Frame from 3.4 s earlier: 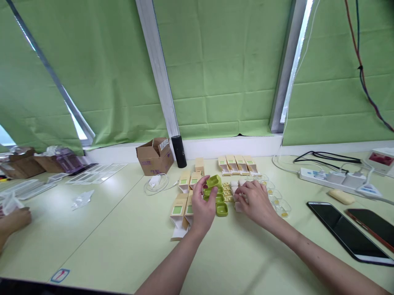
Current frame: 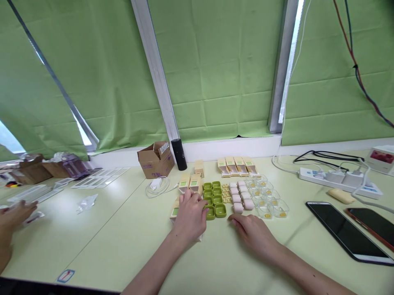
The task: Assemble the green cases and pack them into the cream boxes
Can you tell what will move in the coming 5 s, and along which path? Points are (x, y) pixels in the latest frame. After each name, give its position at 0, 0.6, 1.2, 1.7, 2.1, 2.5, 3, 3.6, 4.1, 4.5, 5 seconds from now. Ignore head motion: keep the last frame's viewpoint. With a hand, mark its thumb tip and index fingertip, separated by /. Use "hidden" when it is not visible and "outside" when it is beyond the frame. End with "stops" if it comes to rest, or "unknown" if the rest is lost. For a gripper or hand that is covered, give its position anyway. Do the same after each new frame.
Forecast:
cream box with green label: (199, 168) (199, 168) (199, 165) (199, 164) (210, 160) (229, 193) (235, 223) (237, 220) (237, 220) (238, 221) (229, 189)
left hand: (206, 209)/(209, 210) (198, 182)/(200, 179) (204, 169)/(203, 166) (206, 169)/(206, 169) (213, 166)/(214, 161) (220, 202)/(230, 198) (224, 240)/(233, 218) (221, 234)/(224, 220) (224, 236)/(225, 224) (237, 227)/(229, 216) (227, 197)/(228, 189)
right hand: (235, 220)/(231, 224) (237, 222)/(237, 230) (237, 221)/(237, 229) (235, 217)/(237, 226) (235, 208)/(238, 215) (252, 182)/(251, 186) (250, 230)/(247, 213) (249, 224)/(248, 215) (252, 228)/(246, 214) (264, 202)/(262, 196) (241, 193)/(241, 180)

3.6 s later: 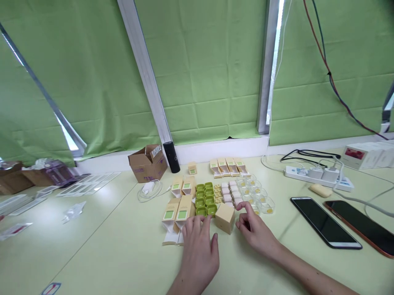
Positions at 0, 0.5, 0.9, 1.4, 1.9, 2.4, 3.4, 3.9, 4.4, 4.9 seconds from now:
cream box with green label: (225, 217) (225, 217) (227, 220) (218, 190) (217, 194) (220, 197) (222, 198) (221, 198) (221, 195) (218, 197)
left hand: (211, 235)/(214, 220) (215, 236)/(216, 224) (227, 226)/(219, 216) (217, 197)/(217, 190) (219, 202)/(220, 200) (223, 206)/(220, 199) (222, 205)/(220, 198) (224, 205)/(218, 194) (218, 203)/(220, 193) (221, 204)/(221, 187)
right hand: (238, 223)/(237, 214) (241, 226)/(235, 213) (250, 200)/(249, 195) (229, 193)/(229, 181) (229, 206)/(228, 198) (230, 204)/(230, 199) (229, 202)/(230, 189) (242, 191)/(240, 183) (232, 211)/(219, 207) (236, 197)/(226, 187)

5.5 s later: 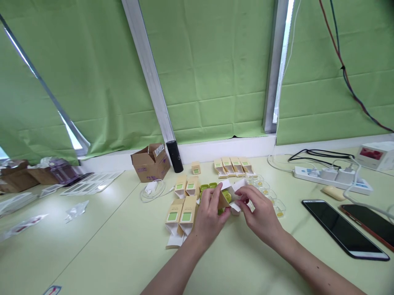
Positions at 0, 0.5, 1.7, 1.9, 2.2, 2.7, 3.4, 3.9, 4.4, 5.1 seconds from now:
cream box with green label: (225, 197) (229, 197) (225, 196) (225, 197) (216, 193) (216, 194) (212, 185) (213, 188) (216, 187) (231, 182)
green case lid with yellow ring: (226, 197) (232, 202) (234, 218) (238, 212) (253, 217) (251, 237) (239, 219) (240, 222) stops
clear plastic case cover: hidden hidden hidden hidden (242, 206) (241, 226) (241, 230) (242, 233) stops
left hand: (224, 205)/(222, 183) (227, 205)/(230, 188) (222, 204)/(229, 188) (222, 203)/(227, 187) (215, 198)/(215, 180) (217, 198)/(216, 180) (214, 192)/(202, 176) (205, 187)/(207, 178) (209, 188)/(215, 183) (221, 197)/(218, 181)
right hand: (240, 199)/(237, 198) (236, 198)/(237, 204) (231, 199)/(238, 209) (235, 195)/(240, 205) (248, 206)/(250, 214) (248, 231)/(248, 235) (239, 204)/(240, 213) (240, 212)/(240, 219) (234, 192)/(230, 192) (235, 186)/(232, 188)

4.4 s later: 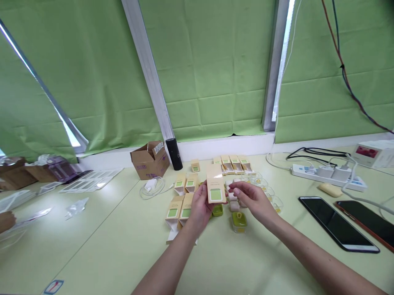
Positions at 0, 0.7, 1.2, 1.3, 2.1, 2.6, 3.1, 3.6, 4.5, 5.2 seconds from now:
cream box with green label: (215, 184) (230, 179) (229, 181) (229, 182) (229, 182) (230, 181) (227, 181) (230, 185) (229, 191) (212, 163)
left hand: (209, 185)/(214, 180) (220, 194)/(217, 178) (226, 197)/(222, 180) (226, 197)/(222, 180) (225, 204)/(222, 182) (222, 195)/(223, 182) (225, 197)/(218, 184) (222, 196)/(220, 185) (211, 195)/(216, 198) (207, 172)/(204, 175)
right hand: (233, 189)/(229, 189) (234, 183)/(231, 185) (232, 186)/(233, 184) (232, 186)/(233, 185) (233, 184)/(232, 186) (234, 183)/(236, 184) (231, 186)/(227, 186) (233, 186)/(230, 185) (236, 188)/(237, 180) (240, 184)/(236, 183)

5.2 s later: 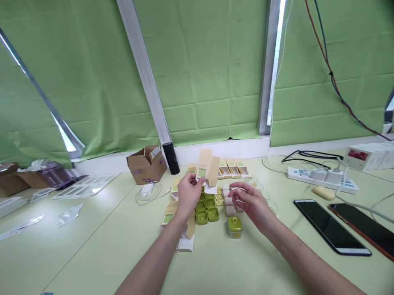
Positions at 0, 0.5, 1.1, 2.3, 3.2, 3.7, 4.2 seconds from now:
green case lid with yellow ring: (235, 224) (235, 224) (235, 224) (235, 223) (219, 194) (216, 198) (222, 195)
clear plastic case cover: (235, 234) (235, 234) (235, 234) (235, 233) (226, 196) (221, 198) (227, 197)
left hand: (203, 177)/(201, 180) (202, 168)/(198, 168) (208, 169)/(203, 168) (235, 233)/(239, 220) (222, 196)/(223, 189) (216, 195)/(216, 190) (215, 200)/(217, 191)
right hand: (235, 189)/(232, 188) (231, 192)/(227, 192) (230, 192)/(226, 192) (242, 183)/(238, 186) (236, 188)/(234, 189) (223, 205)/(223, 194) (233, 196)/(224, 198)

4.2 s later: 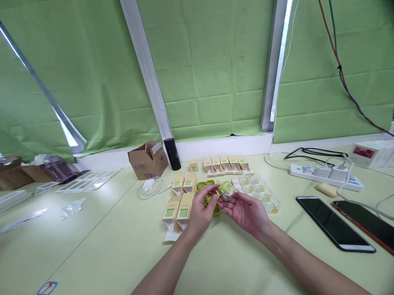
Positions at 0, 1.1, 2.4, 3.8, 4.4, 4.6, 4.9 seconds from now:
green case lid with yellow ring: (223, 189) (223, 195) (202, 188) (203, 187) (211, 192) (216, 193) (219, 191)
clear plastic case cover: (228, 192) (230, 196) (241, 195) (277, 217) stops
pale pink roller insert: (227, 190) (229, 195) (206, 185) (205, 184) (215, 190) (221, 193) (226, 193)
left hand: (217, 195)/(218, 187) (220, 197)/(217, 197) (204, 188)/(198, 187) (204, 189)/(200, 186) (214, 192)/(209, 192) (218, 193)/(212, 193) (218, 194)/(212, 190)
right hand: (234, 191)/(225, 193) (228, 208)/(229, 188) (243, 202)/(243, 188) (274, 215)/(273, 198) (214, 201)/(219, 189) (218, 202)/(222, 191) (223, 200)/(226, 189)

